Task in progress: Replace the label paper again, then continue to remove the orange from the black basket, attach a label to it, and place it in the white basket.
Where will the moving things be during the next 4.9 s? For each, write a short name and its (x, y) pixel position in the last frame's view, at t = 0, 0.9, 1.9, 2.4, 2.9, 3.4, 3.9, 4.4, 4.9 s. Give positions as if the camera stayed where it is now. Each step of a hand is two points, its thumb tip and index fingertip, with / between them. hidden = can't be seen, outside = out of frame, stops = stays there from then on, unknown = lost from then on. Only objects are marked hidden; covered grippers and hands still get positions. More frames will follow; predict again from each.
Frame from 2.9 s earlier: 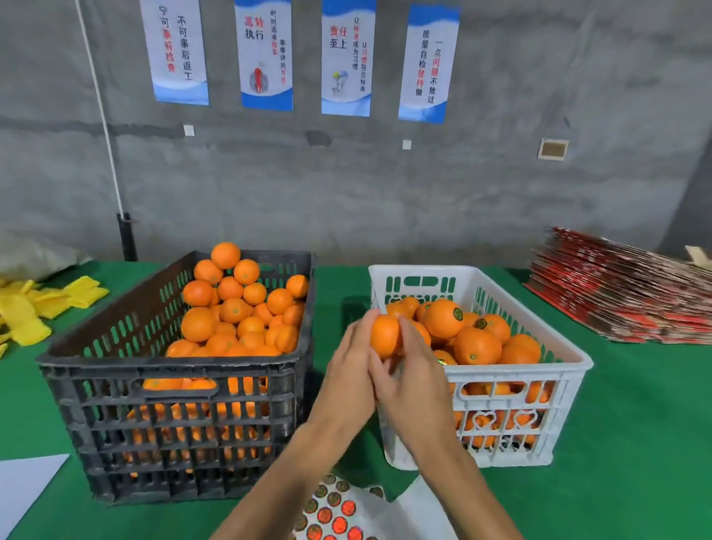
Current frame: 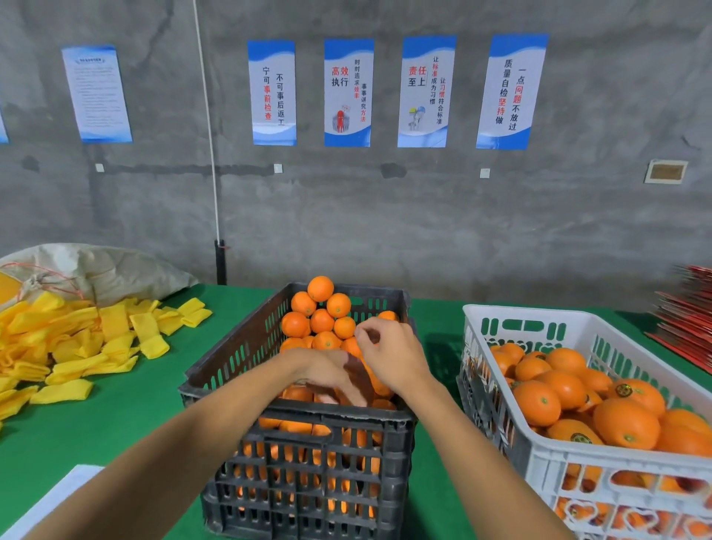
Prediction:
orange: hidden (448, 533) outside (542, 402) hidden hidden hidden hidden hidden
orange: (320, 288) (320, 288) (320, 288) (320, 288) (320, 288) (320, 288) (320, 288) (333, 292) (447, 359)
left hand: (365, 405)/(359, 391) outside/(438, 495) outside/(428, 507) (524, 429)/(534, 372) (487, 332)/(485, 306) (330, 348)/(321, 332) (301, 325)/(291, 298) (337, 306)/(324, 283) (463, 388)/(443, 334)
right hand: (361, 329)/(356, 335) (482, 536)/(464, 517) (472, 527)/(473, 520) (515, 413)/(558, 375) (506, 342)/(516, 316) (339, 315)/(344, 292) (339, 296)/(340, 287) (344, 291)/(344, 283) (462, 376)/(469, 344)

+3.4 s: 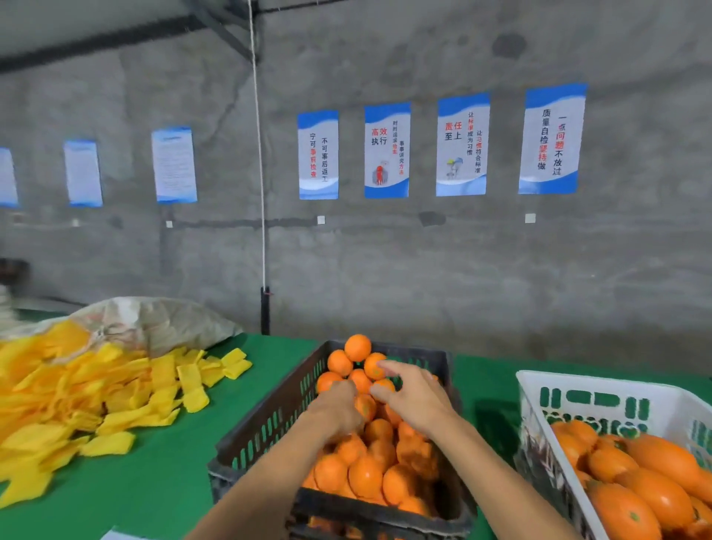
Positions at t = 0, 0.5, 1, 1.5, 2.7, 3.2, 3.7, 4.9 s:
orange: (357, 347) (357, 347) (366, 356) (495, 453) outside outside outside (669, 489)
round label sticker: hidden hidden hidden hidden hidden outside hidden (661, 477)
left hand: (363, 419)/(353, 400) (334, 386)/(325, 356) (369, 373)/(357, 346) (515, 495)/(486, 423) outside outside outside (348, 473)/(328, 444)
right hand: (371, 385)/(377, 358) (372, 359)/(374, 348) (377, 358)/(378, 348) (512, 482)/(519, 440) outside outside outside (393, 411)/(396, 405)

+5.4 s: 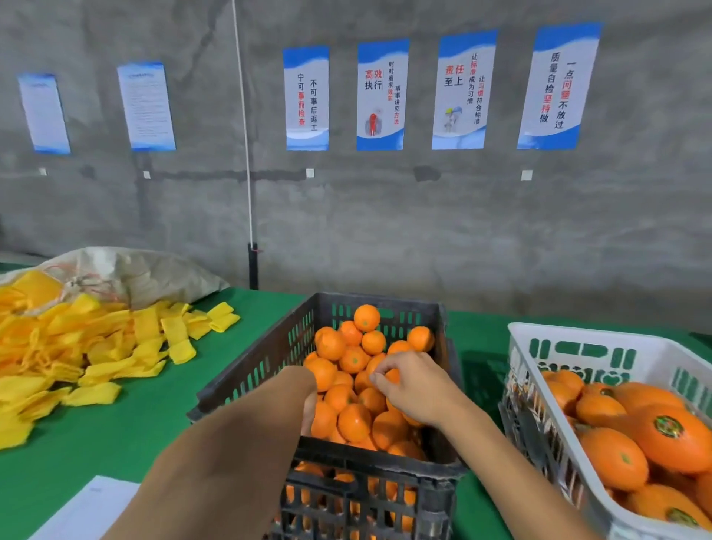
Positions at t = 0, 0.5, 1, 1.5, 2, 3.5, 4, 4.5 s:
orange: hidden (313, 402) (542, 423) outside outside (587, 369) hidden hidden
right hand: (370, 372)/(374, 380) (381, 347)/(376, 357) (585, 414)/(559, 375) outside outside (591, 373)/(593, 343) (379, 357)/(379, 335) (396, 344)/(396, 333)

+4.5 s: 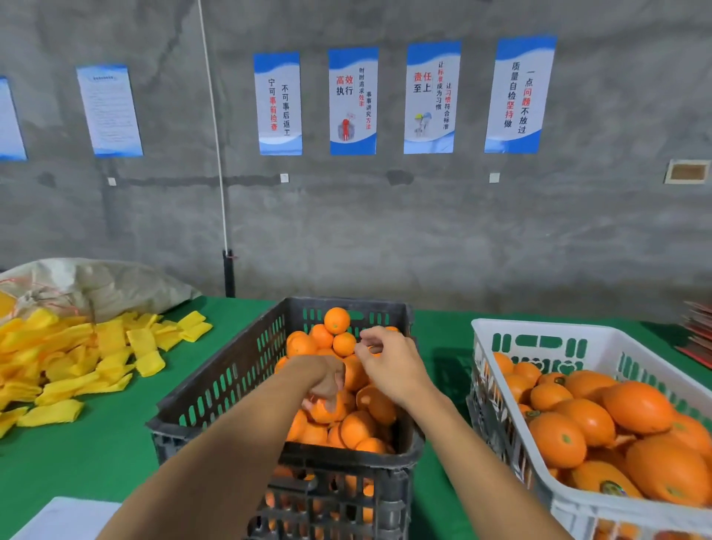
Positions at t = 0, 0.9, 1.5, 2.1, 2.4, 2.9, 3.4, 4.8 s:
orange: (327, 405) (470, 522) outside outside outside outside outside (607, 418)
left hand: (334, 406)/(341, 390) outside/(485, 507) outside outside outside outside outside (363, 370)/(365, 346)
right hand: (357, 344)/(358, 334) outside/(502, 517) outside outside outside outside outside (379, 338)/(367, 332)

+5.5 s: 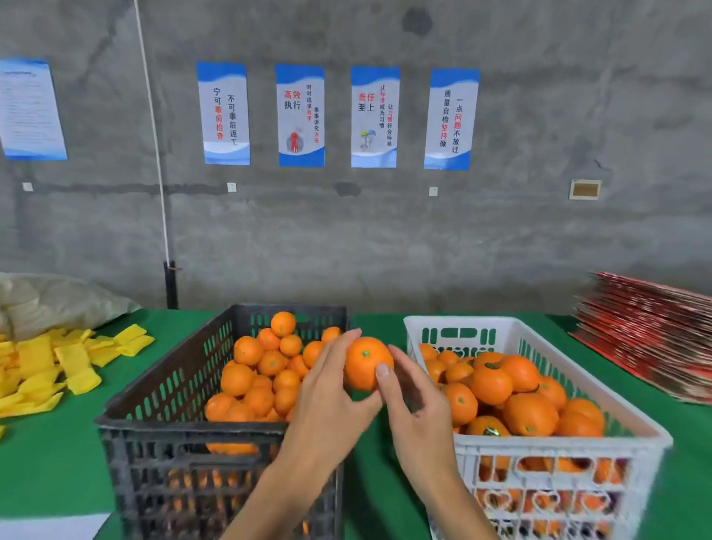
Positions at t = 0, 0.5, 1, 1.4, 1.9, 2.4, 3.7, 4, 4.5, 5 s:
orange: (367, 363) outside outside outside (401, 454) (451, 337) (449, 357) stops
orange: hidden hidden hidden hidden hidden hidden (251, 400) (308, 323) (397, 468) outside
left hand: (384, 383)/(361, 331) outside/(377, 515) outside outside (428, 484)/(395, 421) (443, 359)/(452, 312) (273, 394)/(256, 386) (326, 341)/(322, 316) (403, 484)/(395, 430) outside
right hand: (381, 372)/(387, 347) outside/(398, 539) outside outside (423, 448)/(413, 437) (447, 333)/(467, 337) (279, 366)/(284, 358) (322, 324)/(318, 312) (405, 472)/(407, 448) outside

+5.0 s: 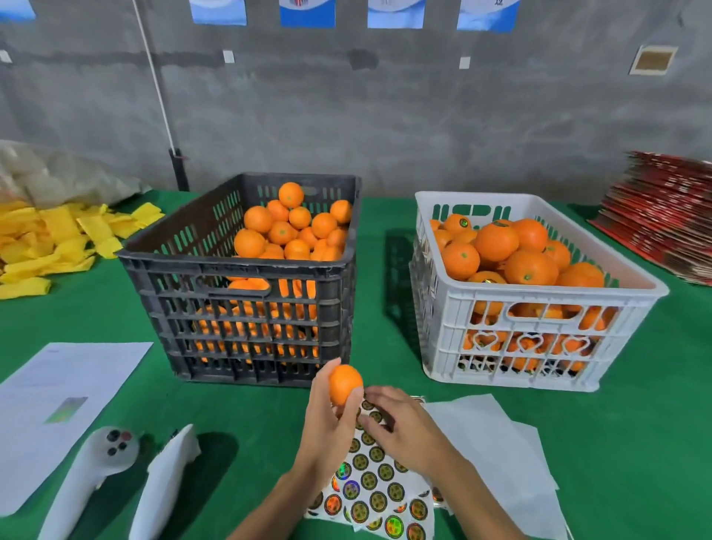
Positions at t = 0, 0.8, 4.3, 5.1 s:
sheet of round holographic labels: (373, 465) (376, 446) (371, 466) (371, 461)
left hand: (359, 389)/(342, 361) (366, 387)/(350, 354) (361, 413)/(339, 383) (373, 412)/(343, 374)
right hand: (361, 412)/(361, 388) (384, 358)/(377, 360) (375, 420)/(380, 401) (395, 371)/(392, 377)

